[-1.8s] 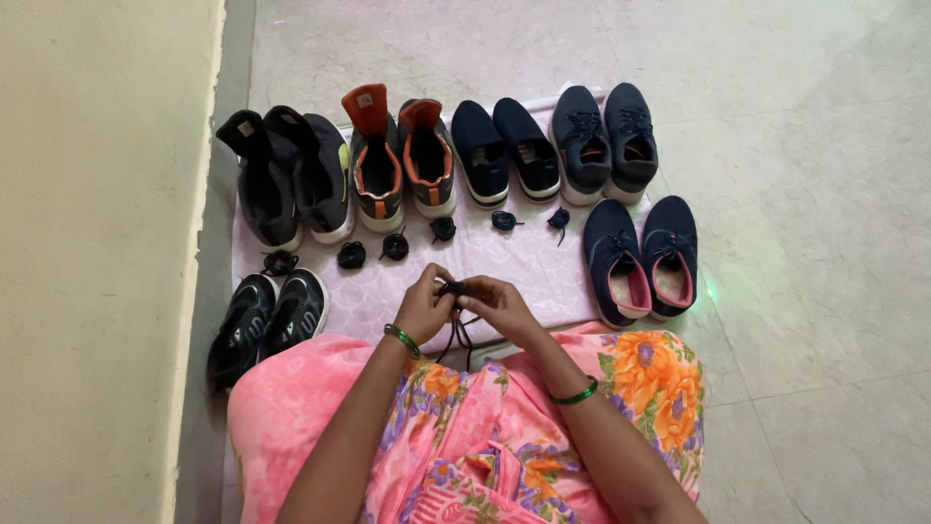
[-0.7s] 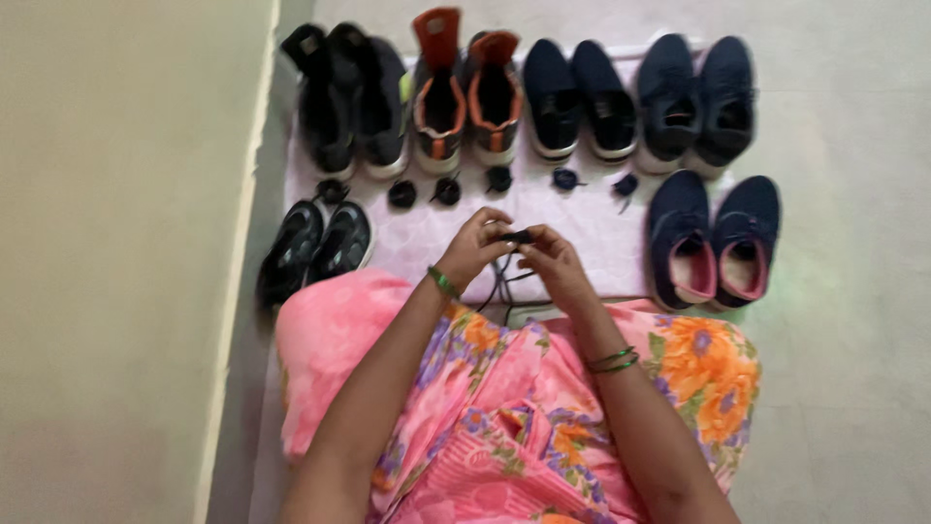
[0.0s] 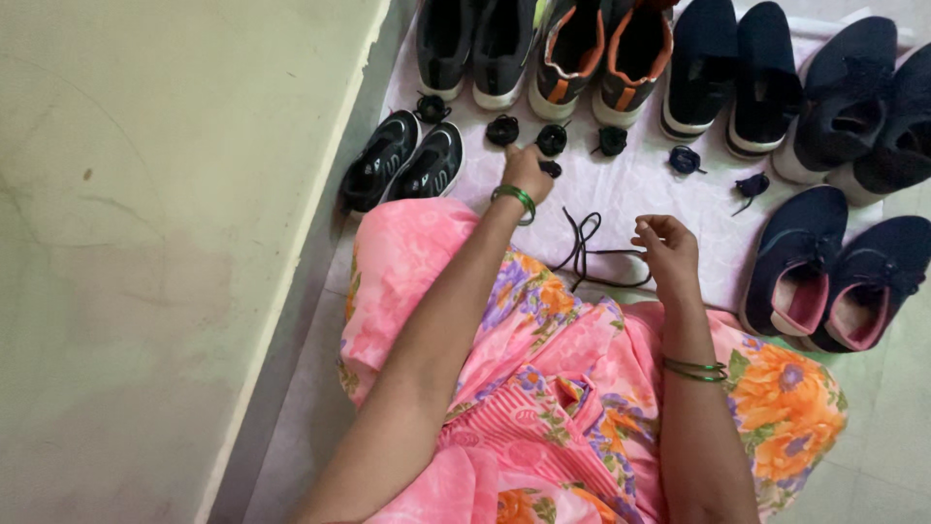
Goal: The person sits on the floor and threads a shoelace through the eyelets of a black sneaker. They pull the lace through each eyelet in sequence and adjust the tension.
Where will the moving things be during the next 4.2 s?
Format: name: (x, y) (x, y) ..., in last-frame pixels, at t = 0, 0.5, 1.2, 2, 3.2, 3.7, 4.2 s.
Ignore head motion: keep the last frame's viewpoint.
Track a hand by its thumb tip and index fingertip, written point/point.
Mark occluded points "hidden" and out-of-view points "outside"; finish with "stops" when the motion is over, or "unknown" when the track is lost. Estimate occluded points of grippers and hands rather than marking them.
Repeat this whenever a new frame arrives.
black shoelace: (582, 250) (573, 247) (591, 247) (626, 229) (642, 242) (624, 233) (632, 201)
coiled black shoelace: (550, 169) (533, 183) (507, 206) stops
left hand: (544, 174)/(544, 158) (515, 178)/(507, 145) (612, 212)/(612, 221) (622, 212)/(636, 213) (625, 238)/(640, 236) (610, 231)/(620, 223) (617, 212)/(633, 200)
right hand: (640, 224)/(639, 221) (609, 254)/(603, 245) (634, 226)/(637, 216) (622, 225)/(622, 218) (665, 226)/(654, 229) (630, 236)/(623, 243) (632, 234)/(620, 250)

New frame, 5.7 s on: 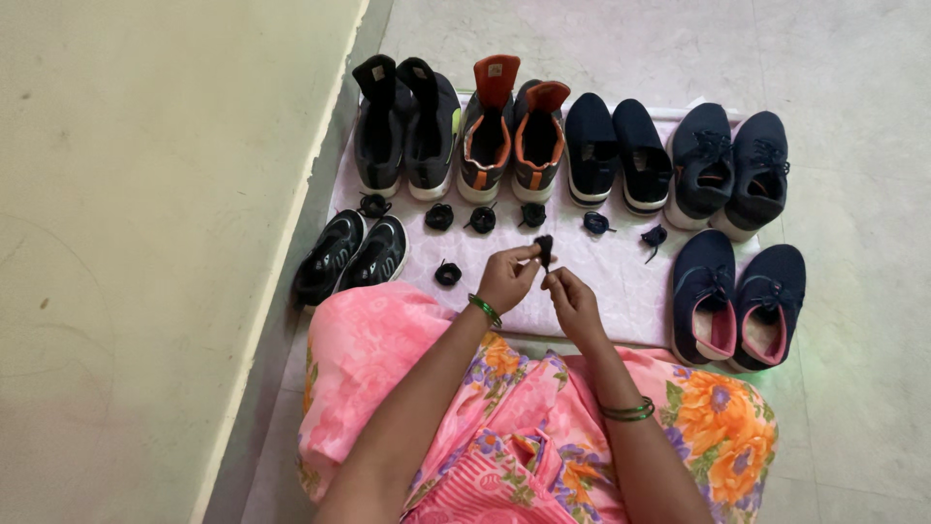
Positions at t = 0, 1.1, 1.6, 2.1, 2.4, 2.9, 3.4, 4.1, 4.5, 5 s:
small black sneaker (right shoe): (375, 255) (375, 255) (375, 255) (375, 255) (375, 255) (376, 247) (458, 196) (542, 276) stops
small black sneaker (left shoe): (329, 258) (329, 258) (329, 258) (329, 258) (329, 258) (341, 238) (415, 176) (503, 269) (508, 270) (486, 271)
black shoelace: (544, 250) (544, 263) (537, 261) (547, 266) (582, 257) (625, 255) (649, 253) (630, 251) (610, 270) (602, 273)
left hand: (539, 262)/(546, 252) (541, 273)/(542, 270) (537, 261)/(545, 253) (535, 267)/(531, 243) (389, 240)/(373, 212) (350, 265)/(339, 238) (423, 209)/(412, 186) (517, 280)/(500, 251) (505, 283)/(503, 263) (446, 251)/(448, 239)
right hand: (549, 279)/(544, 289) (550, 277)/(558, 256) (543, 273)/(547, 260) (553, 271)/(557, 259) (586, 262)/(592, 253) (630, 258)/(639, 253) (657, 258)/(665, 253) (637, 253)/(643, 246) (616, 271)/(623, 263) (608, 277)/(615, 269)

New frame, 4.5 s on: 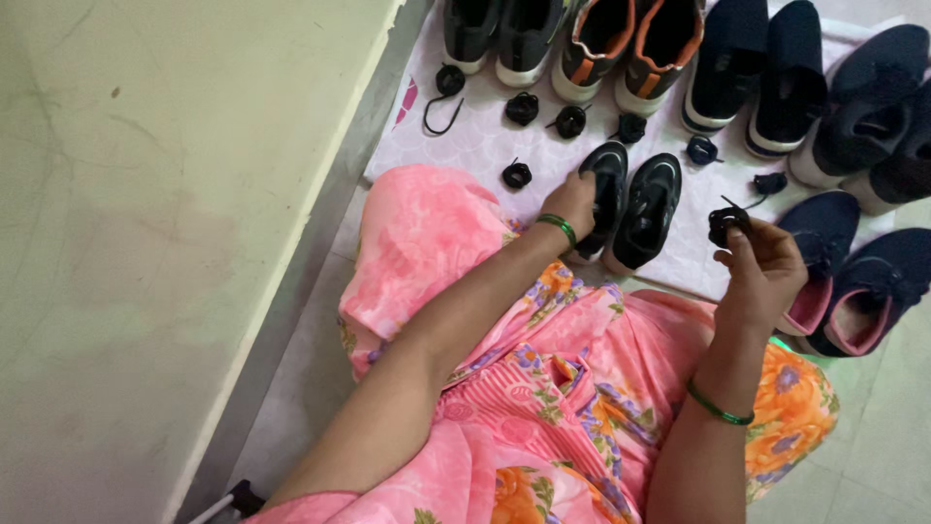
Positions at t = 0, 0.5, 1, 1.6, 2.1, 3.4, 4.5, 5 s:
small black sneaker (left shoe): (599, 196) (572, 195) stops
black shoelace: (727, 226) (714, 227) (699, 224) (639, 228) (696, 217) (744, 253) (700, 249) (703, 254)
left hand: (584, 208)/(588, 183) (526, 154)/(531, 141) (523, 174)/(523, 163) (628, 218)/(633, 220) (559, 142)/(565, 147) (619, 182)/(626, 188) outside unknown
right hand: (735, 230)/(748, 222) (721, 233)/(732, 225) (707, 229)/(716, 220) (646, 236)/(649, 221) (739, 232)/(734, 239) (858, 282)/(918, 282) (765, 255)/(741, 253) (770, 257)/(749, 257)

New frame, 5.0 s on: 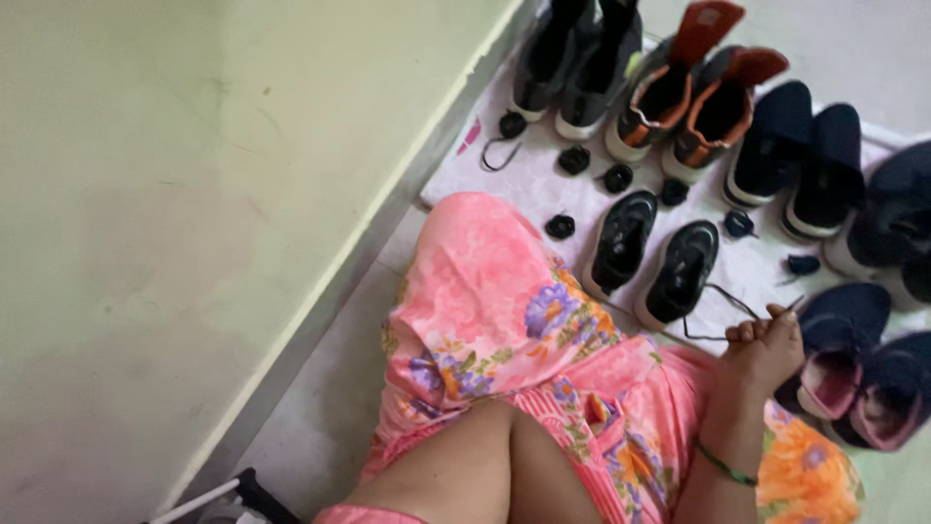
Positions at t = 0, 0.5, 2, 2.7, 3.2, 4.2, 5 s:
small black sneaker (right shoe): (679, 274) (679, 274) (656, 280) (655, 283) (657, 281) (656, 288) (664, 291)
black shoelace: (730, 306) (728, 307) (728, 343) (732, 338) (730, 332) (732, 326) (747, 329)
right hand: (794, 315)/(773, 312) (787, 309)/(767, 308) (681, 272)/(685, 271) (679, 273)/(679, 272) (678, 267)/(678, 260) (674, 260)/(667, 251) (680, 273)/(672, 267)

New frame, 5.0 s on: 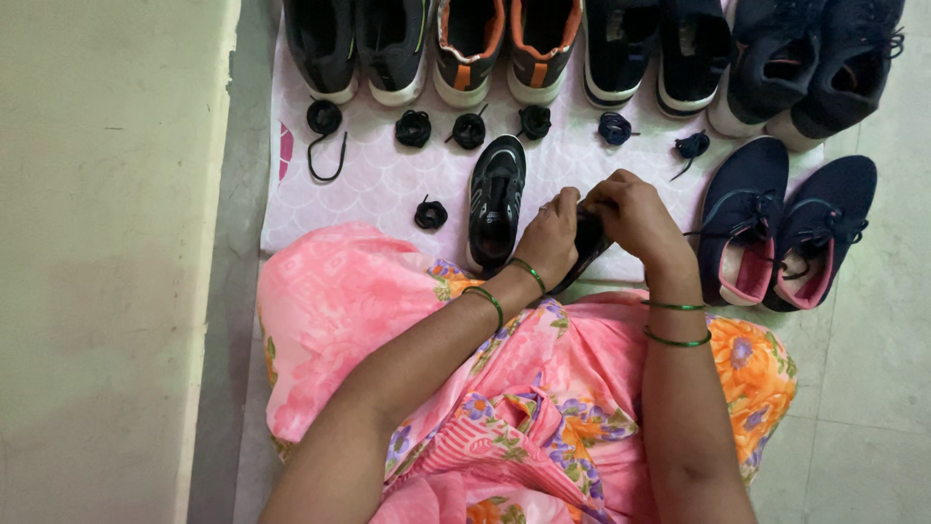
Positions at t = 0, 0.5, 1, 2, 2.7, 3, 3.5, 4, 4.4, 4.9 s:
small black sneaker (right shoe): (585, 237) (583, 237) (585, 220) (583, 210) (583, 215) (585, 216) (589, 221) (596, 226) stops
black shoelace: (689, 234) (685, 234) (679, 233) (623, 226) (628, 209) (638, 205) (647, 200) stops
left hand: (565, 228)/(575, 196) (564, 221)/(573, 202) (573, 207)/(574, 193) (564, 197)/(565, 188) (565, 199)/(566, 189) (566, 201)/(568, 190) (580, 205)/(578, 195) (610, 179)/(624, 139) outside (927, 376)/outside
right hand: (598, 207)/(588, 202) (597, 210)/(584, 202) (596, 207)/(602, 199) (584, 308)/(583, 311) (620, 451)/(626, 448) (626, 507)/(635, 495) (808, 293)/(815, 277) outside outside outside

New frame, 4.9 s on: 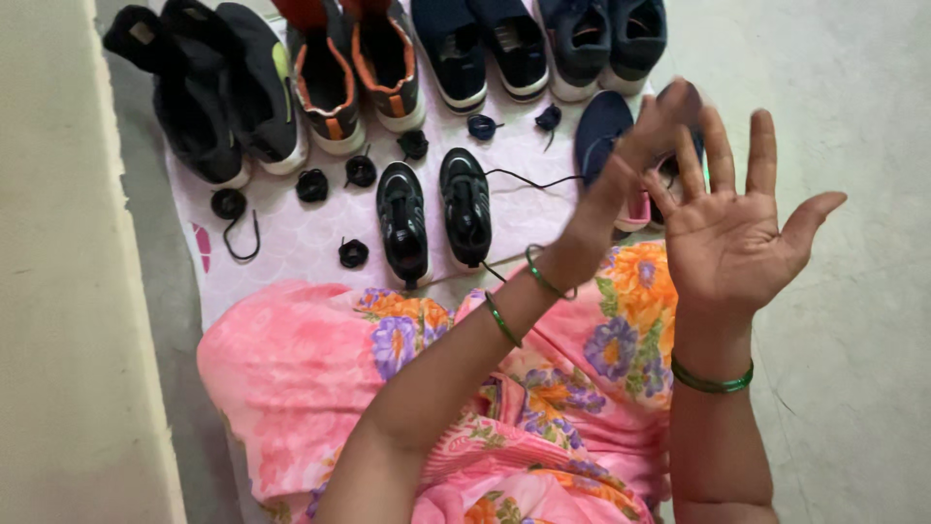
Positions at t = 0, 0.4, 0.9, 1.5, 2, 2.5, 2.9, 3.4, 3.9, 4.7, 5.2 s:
small black sneaker (right shoe): (465, 207) (465, 207) (465, 207) (465, 207) (465, 207) (455, 214) stops
black shoelace: (503, 172) (503, 172) (503, 172) (503, 172) (501, 176) (490, 172) (469, 180) (458, 170) (459, 167) (457, 164) (470, 163)
left hand: (635, 182)/(686, 140) (748, 253)/(742, 207) (577, 194)/(566, 151) (479, 195)/(472, 194) (438, 199)/(436, 196) (448, 208)/(443, 201) (444, 209)/(442, 204) (445, 209)/(443, 203) (444, 210)/(443, 197) (450, 208)/(442, 203) (449, 214)/(445, 208)
right hand: (848, 199)/(763, 112) outside/(909, 230) (711, 287)/(713, 256) (726, 235)/(725, 220) (680, 174)/(676, 172) (545, 140)/(548, 135) (473, 190)/(469, 181) (468, 192)/(455, 185) (466, 195)/(452, 190) (455, 209)/(462, 177) (450, 238)/(468, 212)

